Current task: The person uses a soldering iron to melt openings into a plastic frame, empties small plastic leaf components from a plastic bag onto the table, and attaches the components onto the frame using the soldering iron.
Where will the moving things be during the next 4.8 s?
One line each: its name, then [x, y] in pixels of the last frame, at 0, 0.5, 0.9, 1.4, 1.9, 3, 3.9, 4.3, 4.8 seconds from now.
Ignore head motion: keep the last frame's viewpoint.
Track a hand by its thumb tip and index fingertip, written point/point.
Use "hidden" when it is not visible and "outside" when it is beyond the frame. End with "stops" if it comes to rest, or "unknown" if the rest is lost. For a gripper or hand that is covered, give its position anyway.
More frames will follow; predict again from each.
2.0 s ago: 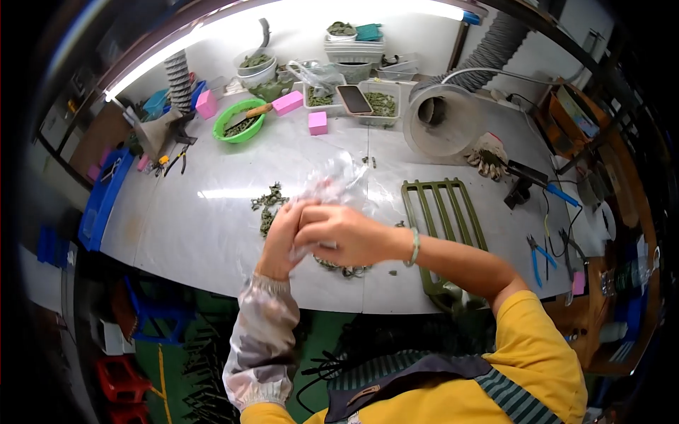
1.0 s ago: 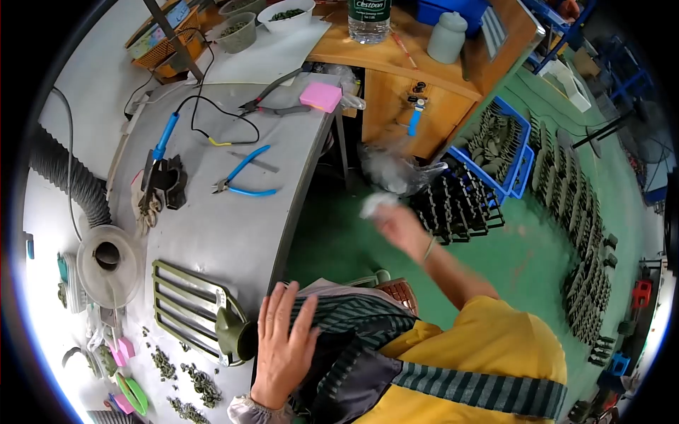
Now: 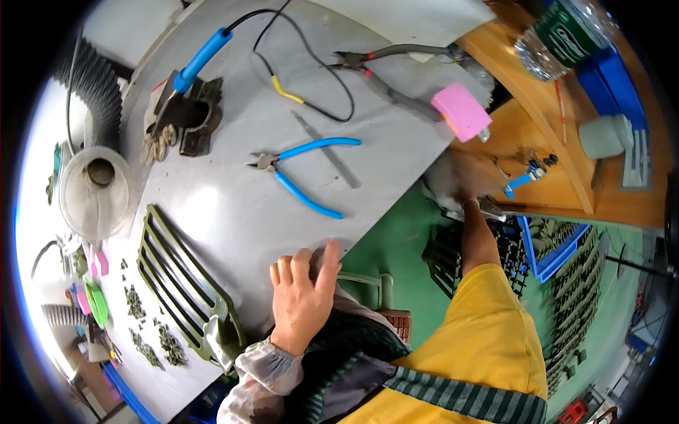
blue-handled soldering iron: [180, 87] [180, 87] [180, 87] [186, 83] [140, 149] [165, 386] [169, 400] [139, 360] [108, 288]
green slatted plastic frame: [186, 288] [186, 288] [186, 288] [186, 288] [186, 288] [186, 288] [186, 288] [188, 292] [169, 325]
small green plastic peg: [189, 346] [189, 346] [189, 346] [189, 346] [189, 346] [189, 349] [191, 346] [191, 345] [150, 367]
left hand: [333, 269]/[333, 243] [313, 282]/[323, 247] [317, 365]/[303, 344] [223, 388]/[218, 380] [181, 362]/[168, 353] [184, 359]/[179, 357] [185, 356]/[181, 355] [200, 379]/[201, 357] [162, 397]/[152, 367]
right hand: [459, 187]/[463, 183] [454, 217]/[456, 221] [230, 58]/[231, 76] [211, 27]/[218, 31] [166, 96]/[173, 97] [187, 403]/[172, 406] [193, 421]/[178, 423] [168, 391]/[152, 388] [138, 314]/[126, 297]

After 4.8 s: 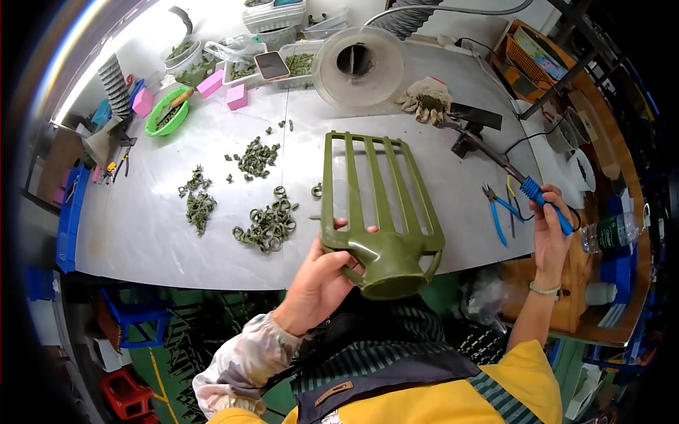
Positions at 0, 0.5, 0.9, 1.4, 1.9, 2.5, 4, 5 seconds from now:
blue-handled soldering iron: [513, 173] [527, 168] [513, 164] [496, 157] [472, 168] [440, 210] [428, 245] [463, 188]
green slatted plastic frame: [380, 210] [383, 193] [385, 201] stops
small green plastic peg: [291, 125] [291, 125] [291, 125] [294, 129] [297, 133] [335, 237] [355, 240] [343, 244]
left hand: [346, 254]/[346, 220] [445, 256]/[430, 227] [351, 158]/[348, 153] [293, 130]/[295, 129] [296, 134]/[298, 133] [330, 241]/[331, 237] [349, 244]/[347, 236] [280, 211]/[280, 205]
right hand: [549, 206]/[544, 197] [555, 198]/[550, 186] [546, 199]/[542, 186] [537, 195]/[532, 185] [518, 200]/[512, 192] [502, 234]/[498, 229] [500, 265]/[487, 261] [514, 221]/[510, 212]

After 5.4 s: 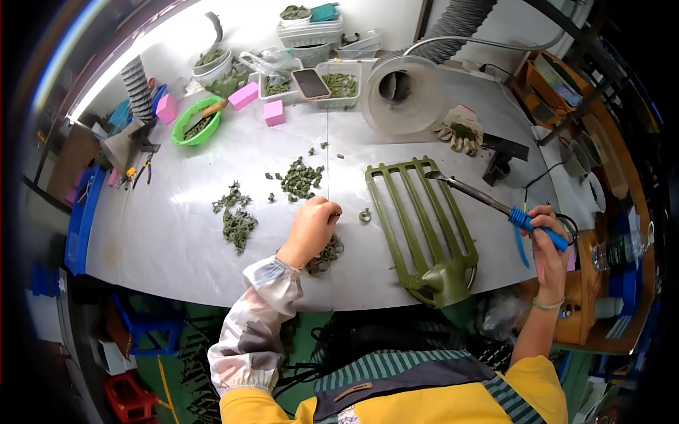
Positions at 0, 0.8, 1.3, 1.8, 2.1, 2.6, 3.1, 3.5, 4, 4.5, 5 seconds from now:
blue-handled soldering iron: [499, 206] [482, 195] [478, 199] [473, 203] [465, 195] [462, 182] [423, 184] [415, 182] [441, 178] [460, 189] [462, 193]
small green plastic peg: hidden hidden hidden [353, 230] [342, 208] [347, 197] [354, 185] [362, 179] stops
left hand: [335, 217]/[338, 215] [346, 236]/[351, 230] [357, 241]/[358, 236] [348, 233]/[347, 230] [337, 209]/[335, 207] [342, 199]/[341, 196] [348, 186]/[347, 184] [357, 180]/[357, 175] [352, 177]/[352, 168] [311, 210]/[310, 205] [318, 248]/[316, 240]
right hand: [538, 230]/[533, 224] [524, 214]/[518, 208] [522, 218]/[517, 211] [519, 222]/[514, 217] [509, 212]/[504, 207] [505, 196]/[497, 193] [462, 198]/[451, 188] [448, 193]/[438, 185] [481, 195]/[471, 184] [499, 205]/[493, 198] [503, 210]/[499, 204]

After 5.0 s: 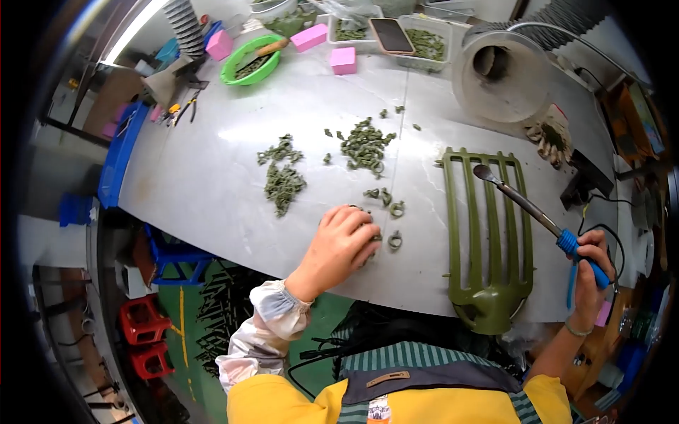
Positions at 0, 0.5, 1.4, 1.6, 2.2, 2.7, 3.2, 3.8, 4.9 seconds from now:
small green plastic peg: [417, 127] [417, 127] [417, 127] [417, 127] [417, 127] [417, 127] [417, 127] [417, 127] [415, 188]
small clump of green plastic parts: hidden [298, 181] [308, 188] [309, 189] [317, 190] [316, 193] [318, 197] hidden [319, 190]
left hand: [371, 237]/[371, 229] [306, 184]/[297, 179] [315, 195]/[309, 182] [317, 195]/[311, 182] [323, 198]/[316, 183] [324, 200]/[316, 187] [319, 201]/[315, 192] [374, 155]/[376, 131] [413, 190]/[420, 184]

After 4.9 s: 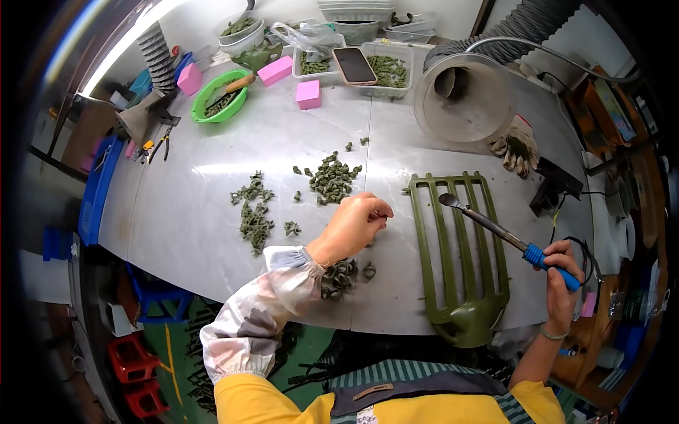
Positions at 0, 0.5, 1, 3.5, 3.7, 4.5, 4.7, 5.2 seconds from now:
blue-handled soldering iron: [511, 240] [509, 239] [486, 228] hidden hidden [513, 237] [513, 238] [503, 241]
small green plastic peg: [384, 216] [392, 214] [397, 203] [408, 196] stops
small green plastic peg: hidden hidden hidden hidden hidden [389, 172] [390, 183] [392, 210]
left hand: [382, 221]/[388, 215] [388, 215]/[391, 210] [394, 204]/[393, 198] unknown
right hand: [551, 271]/[545, 264] [549, 272]/[544, 264] [524, 256]/[518, 246] unknown

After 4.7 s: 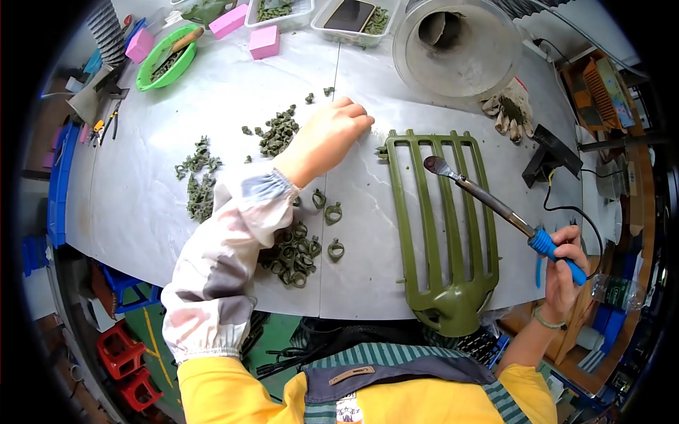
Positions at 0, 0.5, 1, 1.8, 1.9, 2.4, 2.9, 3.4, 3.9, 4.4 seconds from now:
blue-handled soldering iron: [513, 218] [502, 222] [485, 216] [491, 212] [501, 212] [523, 224] [523, 232] [518, 232] [517, 236] [527, 227]
small green plastic peg: [361, 142] [363, 176] [362, 171] [387, 164] [387, 166] [388, 171] [383, 173] stops
small clump of green plastic parts: [243, 202] [243, 202] [243, 202] [243, 202] [243, 202] [243, 202] [243, 202] [243, 202] [249, 198] [353, 184]
left hand: [353, 131]/[367, 120] [359, 178]/[362, 170] [357, 175]/[357, 166] [381, 166]/[380, 156] [380, 171]/[382, 156] [409, 322]/[435, 307] [386, 320]/[400, 303] [235, 209]/[233, 193] [256, 208]/[256, 189] [352, 183]/[354, 174]
right hand: [559, 267]/[554, 252] [547, 264]/[543, 253] [530, 259]/[527, 248] [535, 257]/[531, 246] [544, 258]/[540, 247] [557, 266]/[552, 255] [556, 276]/[552, 265] [556, 277]/[551, 267] [564, 274]/[551, 267] [576, 265]/[562, 253]

